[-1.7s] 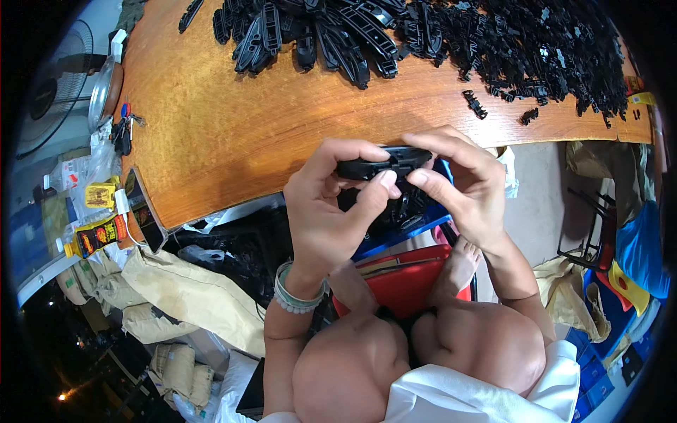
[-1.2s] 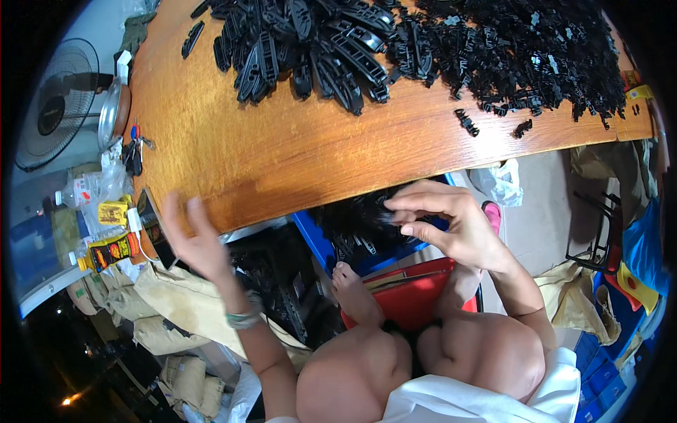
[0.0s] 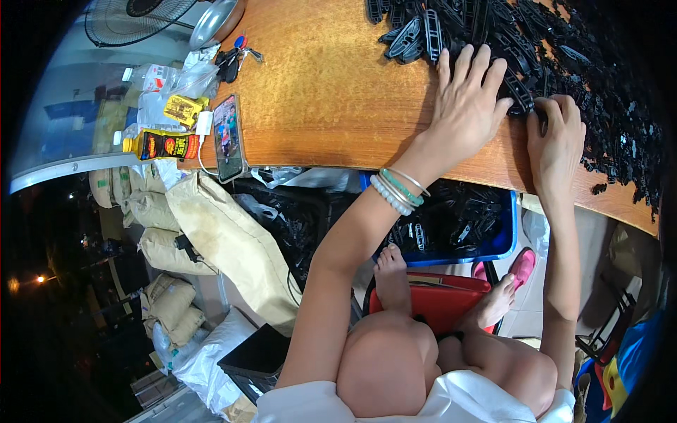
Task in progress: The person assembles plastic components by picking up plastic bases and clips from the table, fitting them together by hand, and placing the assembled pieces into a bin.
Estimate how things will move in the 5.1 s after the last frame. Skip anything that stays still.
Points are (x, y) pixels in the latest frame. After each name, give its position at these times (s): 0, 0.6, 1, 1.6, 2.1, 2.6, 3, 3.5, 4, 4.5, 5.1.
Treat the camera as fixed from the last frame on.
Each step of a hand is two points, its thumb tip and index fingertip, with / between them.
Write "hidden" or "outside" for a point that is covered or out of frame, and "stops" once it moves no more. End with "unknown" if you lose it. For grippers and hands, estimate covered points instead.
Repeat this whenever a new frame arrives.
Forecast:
black oval plastic base: hidden (461, 107) (501, 160) (504, 182) (507, 196) hidden hidden hidden hidden hidden hidden
small black plastic clip: hidden (527, 125) (531, 161) (515, 184) hidden hidden hidden hidden hidden hidden hidden
black oval plastic base: hidden (503, 120) (503, 120) (503, 120) (503, 120) (492, 112) (485, 147) (504, 160) (516, 166) hidden hidden
small black plastic clip: hidden hidden (529, 125) (529, 125) (529, 125) (520, 127) (539, 141) (537, 161) hidden hidden hidden
black oval plastic base: hidden (515, 98) (515, 98) (515, 98) (515, 98) (515, 98) (515, 98) (515, 98) (515, 98) (515, 98) (516, 125)
small black plastic clip: (571, 161) (571, 161) (571, 161) (571, 161) (571, 161) (571, 161) (571, 161) (571, 161) (571, 161) (571, 161) (548, 161)
bunch of black plastic bases: (465, 37) (480, 36) stops
left hand: (509, 104)/(503, 64) (458, 124)/(452, 104) (497, 175)/(499, 148) (512, 201)/(510, 174) (516, 206)/(515, 184) (491, 141)/(475, 106) (491, 162)/(483, 144) (511, 180)/(506, 155) (511, 184)/(512, 160) (510, 108)/(513, 90) (495, 132)/(491, 119)
right hand: (536, 112)/(539, 103) (527, 142)/(540, 141) (540, 181)/(549, 168) (531, 199)/(536, 187) (521, 212)/(524, 194) (521, 136)/(527, 122) (535, 157)/(534, 138) (537, 169)/(538, 159) (523, 181)/(526, 168) (505, 221)/(509, 206) (555, 172)/(554, 157)

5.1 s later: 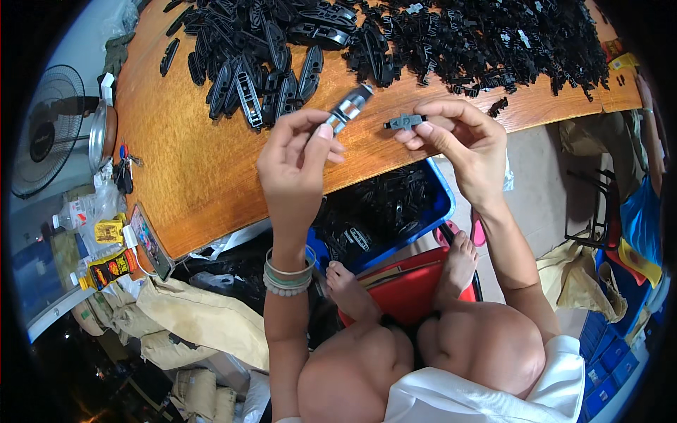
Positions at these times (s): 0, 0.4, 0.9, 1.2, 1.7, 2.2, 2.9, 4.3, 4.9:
black oval plastic base: (347, 109) (375, 157) (381, 165) hidden hidden hidden hidden hidden hidden
small black plastic clip: (404, 123) (394, 146) hidden hidden hidden hidden hidden hidden hidden
black oval plastic base: (310, 72) (310, 72) (310, 72) (310, 72) (332, 112) (362, 150) (373, 160) hidden hidden
small black plastic clip: hidden hidden hidden hidden (411, 87) (389, 132) hidden hidden hidden
black oval plastic base: (378, 55) (378, 55) (378, 55) (378, 55) (378, 55) (378, 55) (378, 55) (379, 123) (387, 156)
small black plastic clip: hidden hidden hidden hidden hidden hidden hidden (404, 106) (412, 146)
left hand: (333, 128)/(325, 117) (374, 171)/(364, 141) (384, 171)/(386, 157) (317, 88)/(299, 74) (335, 130)/(328, 114) (378, 164)/(366, 136) (380, 173)/(372, 152) (380, 144)/(369, 115) (411, 174)/(387, 135)
right hand: (423, 127)/(415, 111) (410, 152)/(407, 138) (410, 177)/(405, 154) (415, 164)/(399, 145) (421, 102)/(423, 91) (410, 146)/(404, 133) (407, 169)/(403, 151) (424, 108)/(420, 100) (428, 135)/(422, 132)

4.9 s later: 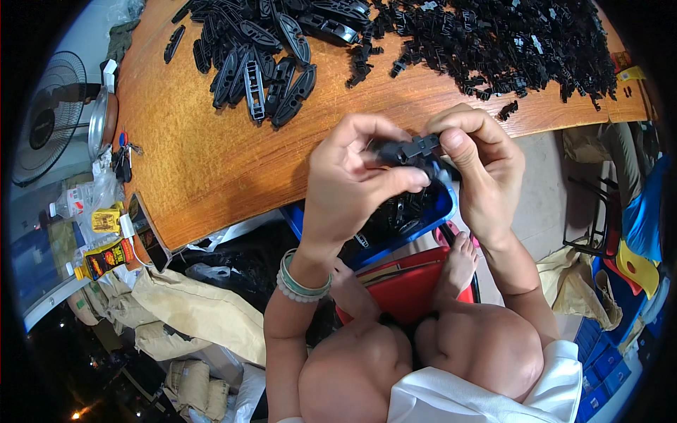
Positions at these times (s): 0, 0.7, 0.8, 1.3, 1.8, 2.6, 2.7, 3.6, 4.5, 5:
black oval plastic base: (398, 153) (375, 151) (375, 153) (384, 157) (389, 187) hidden hidden hidden hidden hidden
small black plastic clip: (422, 145) (401, 137) (400, 144) (405, 152) hidden hidden hidden hidden hidden hidden
black oval plastic base: (295, 95) (295, 95) (295, 95) (295, 95) (295, 95) (315, 120) (316, 118) (346, 157) hidden hidden
small black plastic clip: hidden hidden hidden hidden hidden (398, 77) (395, 83) (362, 146) hidden hidden
black oval plastic base: (279, 85) (279, 85) (279, 85) (279, 85) (279, 85) (279, 85) (279, 85) (279, 85) (279, 85) (307, 116)
left hand: (419, 173)/(396, 132) (393, 159)/(374, 142) (394, 163)/(377, 141) (402, 171)/(394, 144) (375, 163)/(376, 144) (324, 139)/(308, 126) (331, 137)/(309, 119) (369, 162)/(356, 139) (336, 134)/(313, 119) (308, 131)/(295, 124)
right hand: (439, 134)/(433, 131) (416, 148)/(420, 140) (419, 152)/(421, 143) (423, 141)/(423, 141) (412, 182)/(411, 160) (404, 78)/(400, 67) (400, 83)/(395, 71) (379, 149)/(376, 133) (402, 220)/(399, 205) (382, 61)/(374, 44)

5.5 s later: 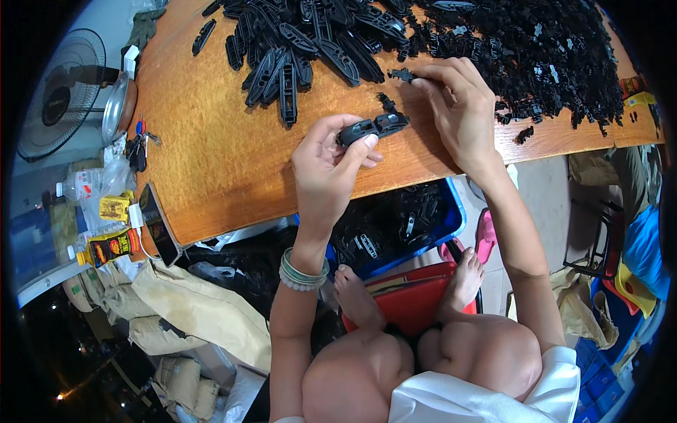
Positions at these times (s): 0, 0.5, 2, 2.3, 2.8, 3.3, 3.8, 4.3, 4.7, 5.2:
small black plastic clip: (402, 75) (378, 131) hidden hidden hidden hidden hidden hidden hidden hidden
black oval plastic base: (288, 93) (288, 93) (357, 152) (367, 159) hidden hidden hidden hidden hidden hidden
small black plastic clip: (387, 103) (387, 103) (376, 144) hidden hidden hidden hidden hidden hidden hidden
black oval plastic base: (337, 61) (337, 61) (337, 61) (337, 61) (347, 76) (356, 91) (394, 130) (376, 156) (399, 197) hidden
small black plastic clip: hidden hidden hidden hidden hidden (411, 96) (407, 123) (393, 148) hidden hidden
black oval plastic base: (362, 57) (362, 57) (362, 57) (362, 57) (362, 57) (362, 57) (362, 57) (362, 57) (362, 57) (371, 78)
left hand: (369, 140)/(362, 123) (373, 143)/(365, 127) (367, 162)/(353, 139) (369, 168)/(364, 146) (345, 76)/(352, 53) (347, 102)/(343, 91) (406, 158)/(390, 140) (393, 160)/(383, 141) (388, 183)/(396, 157) (353, 90)/(359, 69)
right hand: (420, 83)/(423, 73) (402, 138)/(400, 124) (399, 144)/(396, 131) (391, 164)/(389, 140) (417, 96)/(422, 85) (427, 96)/(418, 88) (426, 128)/(419, 116) (414, 155)/(412, 134) (429, 194)/(424, 176) (437, 93)/(437, 83)

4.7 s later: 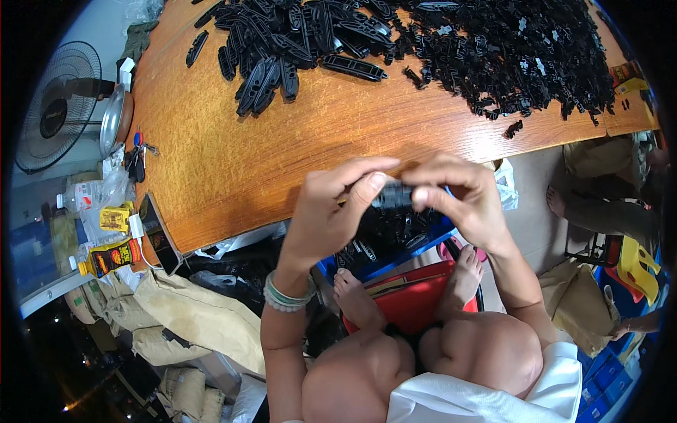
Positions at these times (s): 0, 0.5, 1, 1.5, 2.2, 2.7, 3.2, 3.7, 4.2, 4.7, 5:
black oval plastic base: (352, 68) (357, 82) (357, 131) (363, 133) hidden hidden hidden hidden hidden hidden hidden
small black plastic clip: (414, 77) (408, 83) (371, 120) hidden hidden hidden hidden hidden hidden hidden hidden
bunch of black plastic bases: (286, 43) (286, 43) (286, 43) (286, 43) (286, 41) (335, 80) (328, 65) stops
black oval plastic base: hidden hidden hidden hidden hidden hidden (369, 103) (390, 156) (383, 176) (405, 207) hidden
small black plastic clip: hidden hidden hidden hidden (410, 128) (368, 150) (410, 141) (414, 146) (398, 169) hidden hidden
left hand: (379, 183)/(385, 157) (342, 94)/(346, 73) (370, 142)/(362, 121) (367, 141)/(369, 122) (275, 18)/(263, 3) (334, 63)/(317, 37) (374, 109)/(349, 101) (396, 174)/(385, 140) (401, 184)/(396, 160) (413, 157)/(403, 145) (394, 119)/(373, 108)
right hand: (420, 191)/(414, 174) (424, 93)/(424, 83) (392, 129)/(387, 115) (392, 136)/(387, 113) (431, 131)/(416, 114) (386, 158)/(374, 144) (422, 146)/(423, 136) (430, 148)/(421, 140) (417, 165)/(417, 156) (430, 216)/(424, 194) (522, 134)/(517, 120)

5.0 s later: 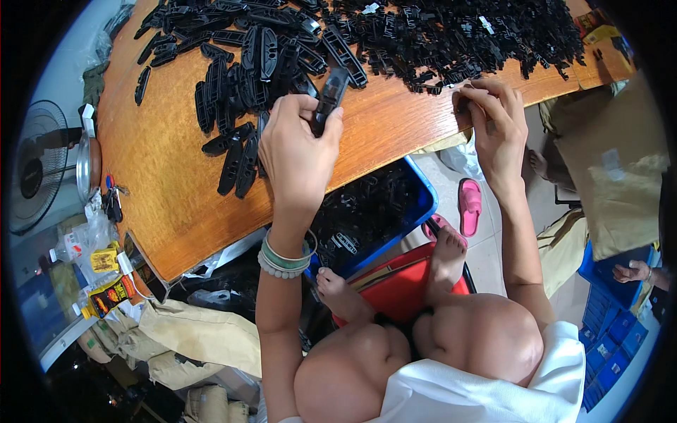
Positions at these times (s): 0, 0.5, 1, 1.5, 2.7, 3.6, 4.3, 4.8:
black oval plastic base: (330, 98) (353, 156) (355, 185) hidden hidden hidden hidden hidden
small black plastic clip: (461, 100) (368, 149) hidden hidden hidden hidden hidden hidden
black oval plastic base: (264, 140) (264, 140) (264, 140) (274, 142) (348, 170) hidden hidden hidden
small black plastic clip: hidden hidden hidden (413, 99) (370, 159) hidden hidden hidden
black oval plastic base: hidden hidden hidden hidden (281, 75) (308, 112) (327, 143) (343, 147)
small black plastic clip: hidden hidden hidden hidden hidden (398, 92) (346, 132) (370, 137)
left hand: (333, 114)/(310, 107) (375, 167)/(363, 143) (358, 187)/(353, 170) (280, 155)/(265, 145) (356, 178)/(352, 159) (311, 128)/(294, 128) (354, 149)/(340, 131) (351, 153)/(351, 136)
right hand: (480, 102)/(470, 87) (396, 156)/(390, 142) (389, 186)/(377, 167) (433, 105)/(430, 95) (377, 174)/(374, 150) (410, 108)/(412, 90) (361, 127)/(354, 124) (375, 153)/(369, 126)

